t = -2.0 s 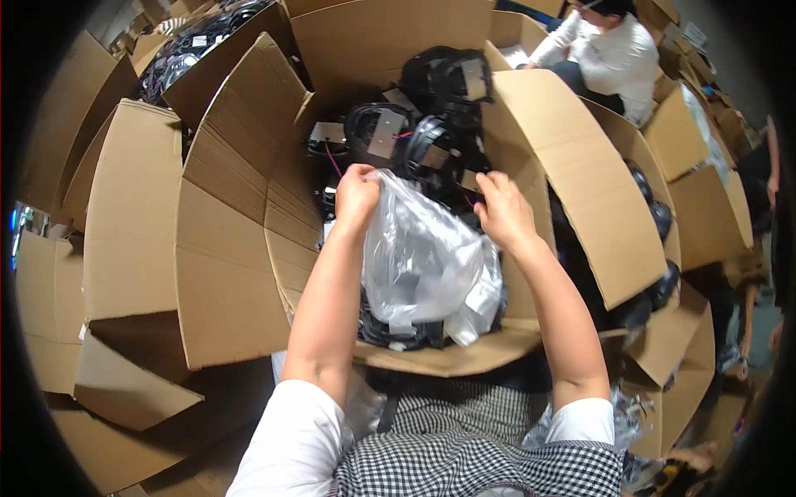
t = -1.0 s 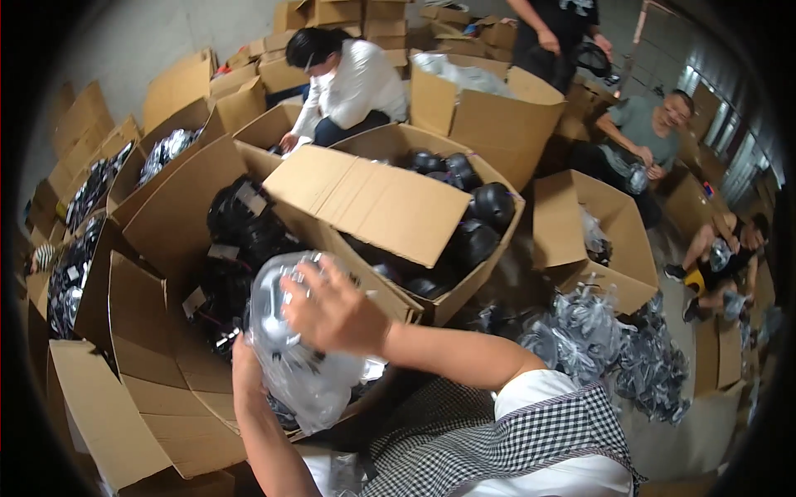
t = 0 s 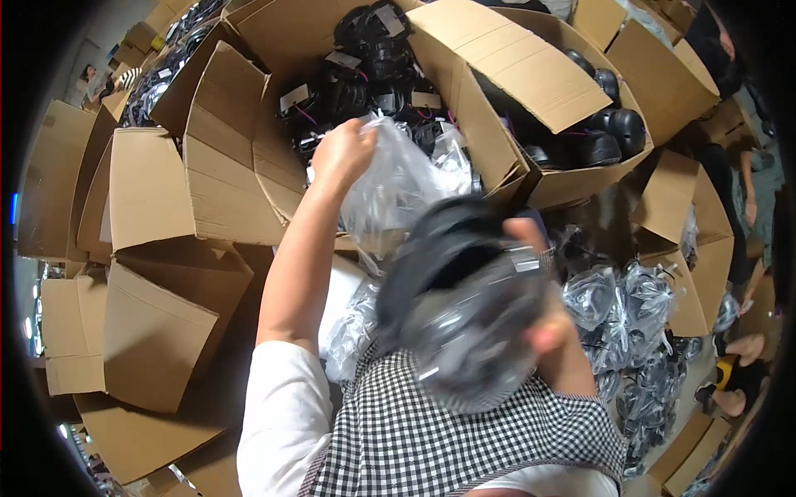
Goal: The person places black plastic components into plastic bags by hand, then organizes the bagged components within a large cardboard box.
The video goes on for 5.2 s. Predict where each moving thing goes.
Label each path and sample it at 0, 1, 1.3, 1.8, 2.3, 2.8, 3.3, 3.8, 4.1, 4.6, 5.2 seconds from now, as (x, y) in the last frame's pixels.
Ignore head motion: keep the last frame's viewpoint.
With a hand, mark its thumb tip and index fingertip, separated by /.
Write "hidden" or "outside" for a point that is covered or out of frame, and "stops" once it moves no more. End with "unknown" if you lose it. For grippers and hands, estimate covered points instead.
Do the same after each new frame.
clear plastic bag: (388, 186) (238, 400) (238, 391) (278, 346) (515, 315) (628, 366) hidden hidden hidden hidden hidden
clear plastic bag: (401, 336) (401, 336) (401, 336) (401, 336) (401, 336) (418, 176) (258, 434) (361, 352) (358, 490) (391, 471) (379, 446)
black plastic lamp housing: (479, 329) (244, 406) (283, 400) (382, 373) (509, 319) (625, 370) hidden hidden hidden hidden hidden
black plastic lamp housing: (442, 255) (234, 410) (282, 400) (388, 366) (496, 315) (618, 370) hidden hidden hidden hidden hidden
left hand: (373, 132)/(361, 132) (195, 419)/(193, 419) (232, 391)/(264, 364) (311, 379)/(305, 400) (458, 302)/(440, 301) (392, 165)/(377, 157) (224, 428)/(215, 426) (278, 471)/(281, 476) (323, 480)/(332, 485) (366, 457)/(372, 456) (363, 462)/(367, 462)
right hand: (540, 345)/(509, 221) (300, 396)/(267, 382) (248, 413)/(217, 360) (312, 379)/(290, 368) (658, 371)/(653, 336) (632, 381)/(647, 376) (471, 432)/(473, 416) (390, 456)/(386, 445) (380, 468)/(375, 457) (384, 462)/(384, 446) (392, 439)/(395, 436)

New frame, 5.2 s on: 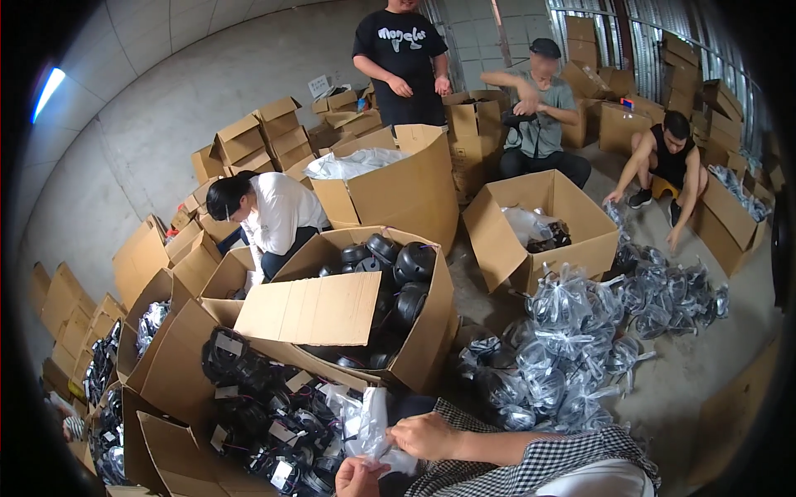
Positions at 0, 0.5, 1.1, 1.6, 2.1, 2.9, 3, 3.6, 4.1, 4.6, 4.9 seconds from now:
clear plastic bag: (379, 447) (380, 435) (379, 414) (394, 396) (388, 410) (385, 445) (386, 445) (377, 433) (360, 278) (402, 210) (418, 231)
black plastic lamp housing: hidden hidden hidden hidden hidden hidden hidden hidden hidden (502, 184) (515, 212)
black plastic lamp housing: hidden hidden hidden hidden hidden hidden hidden hidden hidden (358, 120) (368, 144)
left hand: (362, 463)/(367, 463) (343, 471)/(351, 472) (311, 456)/(324, 455) (400, 425)/(407, 424) (373, 453)/(358, 432) (331, 459)/(328, 438) (333, 461)/(331, 441) (316, 450)/(311, 433) (297, 311)/(301, 291) (357, 161)/(355, 147) (377, 171)/(367, 155)
right hand: (392, 440)/(395, 437) (407, 409)/(413, 411) (433, 376)/(426, 361) (424, 415)/(403, 388) (414, 392)/(397, 370) (437, 426)/(428, 417) (437, 428)/(428, 420) (439, 414)/(430, 399) (415, 332)/(403, 321) (497, 188)/(509, 173) (492, 196)/(526, 181)

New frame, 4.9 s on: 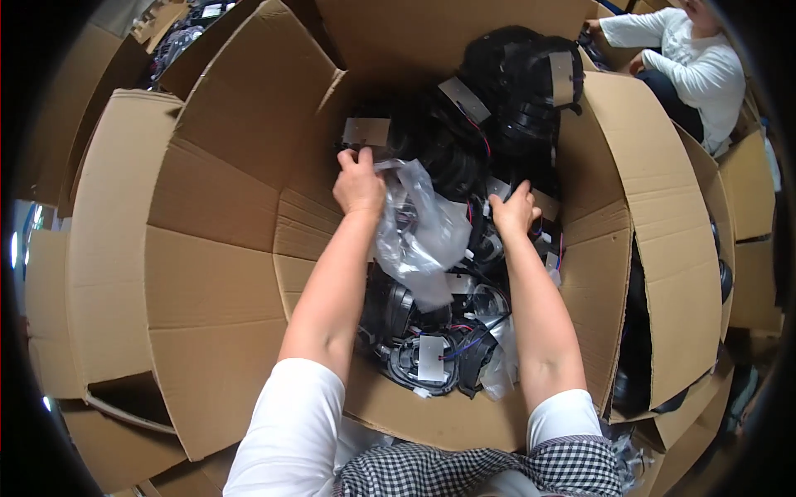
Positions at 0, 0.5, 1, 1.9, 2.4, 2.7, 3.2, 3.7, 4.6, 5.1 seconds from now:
clear plastic bag: (419, 230) (365, 278) (345, 434) (406, 198) (299, 353) (280, 406) (302, 443) (274, 403) (357, 468) (371, 454)
black plastic lamp housing: (516, 211) (477, 172) (366, 371) (411, 270) (297, 353) (281, 396) (307, 434) (293, 422) (346, 450) (371, 460)
black plastic lamp housing: (369, 143) (355, 271) (341, 321) (400, 223) (289, 369) (277, 409) (302, 444) hidden hidden (364, 470)
left hand: (378, 170)/(368, 154) (359, 228)/(364, 208) (337, 387)/(334, 361) (355, 201)/(341, 183) (337, 455)/(326, 438) (301, 471)/(275, 444) outside/(281, 486) (277, 449)/(258, 422) (316, 458)/(335, 451) (332, 401)/(322, 414)
right hand: (493, 195)/(527, 180) (483, 199)/(506, 164) (381, 399)/(373, 303) (438, 252)/(441, 220) (293, 324)/(350, 276) (285, 352)/(280, 302) (310, 386)/(310, 382) (231, 373)/(225, 338) (349, 454)/(321, 446) (473, 405)/(464, 397)

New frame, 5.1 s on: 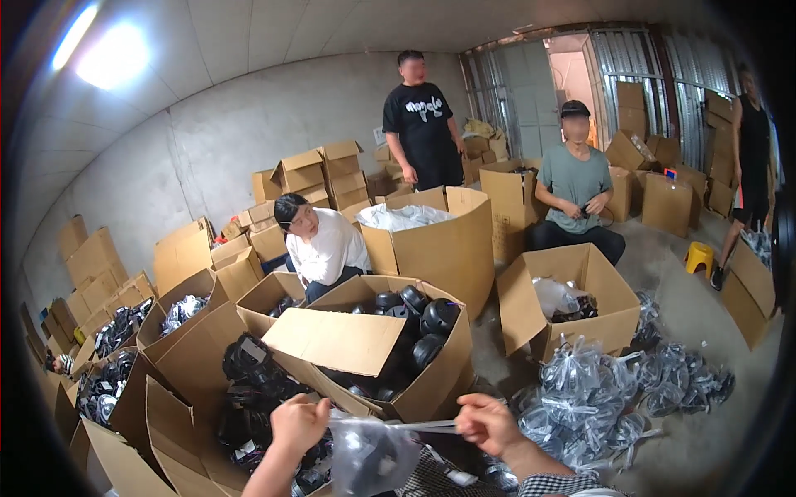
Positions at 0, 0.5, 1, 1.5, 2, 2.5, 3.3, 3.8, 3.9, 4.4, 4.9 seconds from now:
clear plastic bag: (371, 456) (567, 380) hidden hidden hidden hidden hidden hidden hidden hidden hidden
clear plastic bag: (309, 442) (309, 442) (309, 442) (309, 442) (309, 442) (309, 442) (309, 442) (309, 442) (309, 442) (522, 181) (290, 322)
black plastic lamp housing: (371, 462) (567, 386) hidden hidden hidden hidden hidden hidden hidden hidden hidden
left hand: (331, 403)/(322, 416) (335, 337)/(347, 344) (279, 355)/(292, 362) (273, 387)/(285, 393) (278, 421)/(289, 425) (281, 442)/(289, 443) (259, 406)/(271, 410) (306, 123)/(326, 127) (309, 76)/(332, 79) (410, 30)/(440, 42) (301, 335)/(296, 320)
right hand: (472, 407)/(462, 399) (534, 391)/(539, 388) (497, 331)/(501, 316) (508, 284)/(521, 266) (511, 243)/(528, 223) (470, 268)/(477, 252) (482, 247)/(488, 233) (660, 92)/(662, 70) (661, 72)/(661, 42) (535, 143)/(544, 121) (320, 333)/(302, 312)

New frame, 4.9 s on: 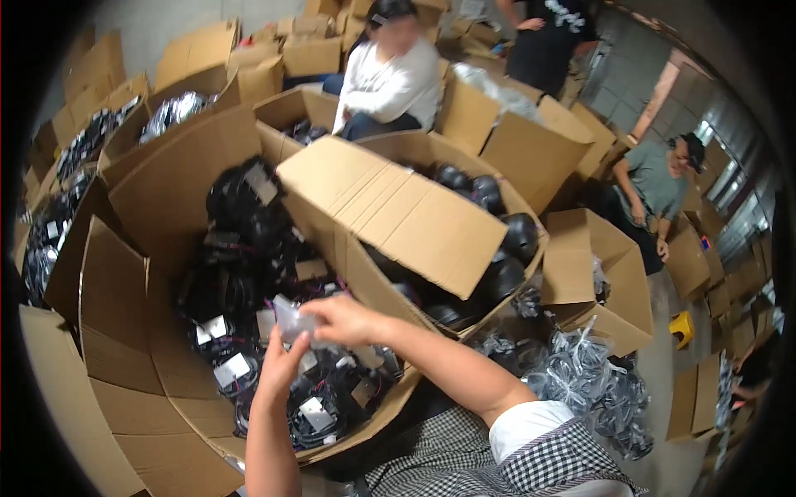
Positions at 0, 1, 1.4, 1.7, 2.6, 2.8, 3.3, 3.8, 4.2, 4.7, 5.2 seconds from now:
clear plastic bag: (292, 321) (294, 397) (357, 249) (455, 206) (508, 287) (473, 243) (438, 232) (459, 234) (448, 239) (464, 263) (476, 349)
black plastic lamp housing: hidden hidden hidden hidden hidden hidden (442, 131) (442, 131) (442, 131) (431, 244) (454, 303)
black plastic lamp housing: hidden hidden hidden hidden hidden hidden (506, 142) (506, 142) (506, 142) (517, 251) (517, 250)
left hand: (304, 334)/(298, 319) (251, 409)/(256, 409) (301, 268)/(308, 250) (410, 164)/(419, 170) (528, 277)/(533, 282) (487, 246)/(493, 248) (446, 218)/(456, 219) (327, 234)/(351, 244) (387, 197)/(390, 185) (421, 201)/(414, 184) (439, 340)/(429, 305)
right hand: (323, 332)/(305, 311) (330, 279)/(304, 230) (394, 231)/(393, 203) (499, 219)/(509, 191) (542, 302)/(552, 289) (496, 259)/(503, 248) (483, 232)/(494, 222) (544, 219)/(549, 219) (497, 244)/(485, 219) (532, 265)/(504, 230) (526, 245)/(510, 227)

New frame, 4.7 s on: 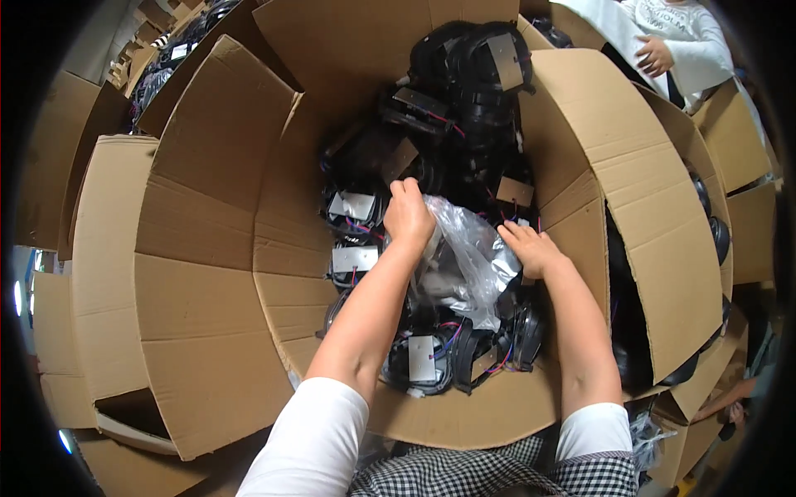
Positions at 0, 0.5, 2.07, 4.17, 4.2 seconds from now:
clear plastic bag: (463, 261) (476, 347) (449, 191) (344, 388) (349, 388)
black plastic lamp housing: (429, 242) (452, 302) (580, 191) hidden hidden
black plastic lamp housing: (516, 248) (517, 247) (586, 225) hidden hidden
left hand: (420, 199)/(412, 182) (438, 339)/(427, 303) (379, 148)/(371, 130) (305, 401)/(330, 392) (315, 409)/(342, 394)
right hand: (532, 263)/(503, 228) (525, 243)/(509, 224) (622, 237)/(592, 211) (365, 414)/(344, 378) (367, 416)/(345, 381)

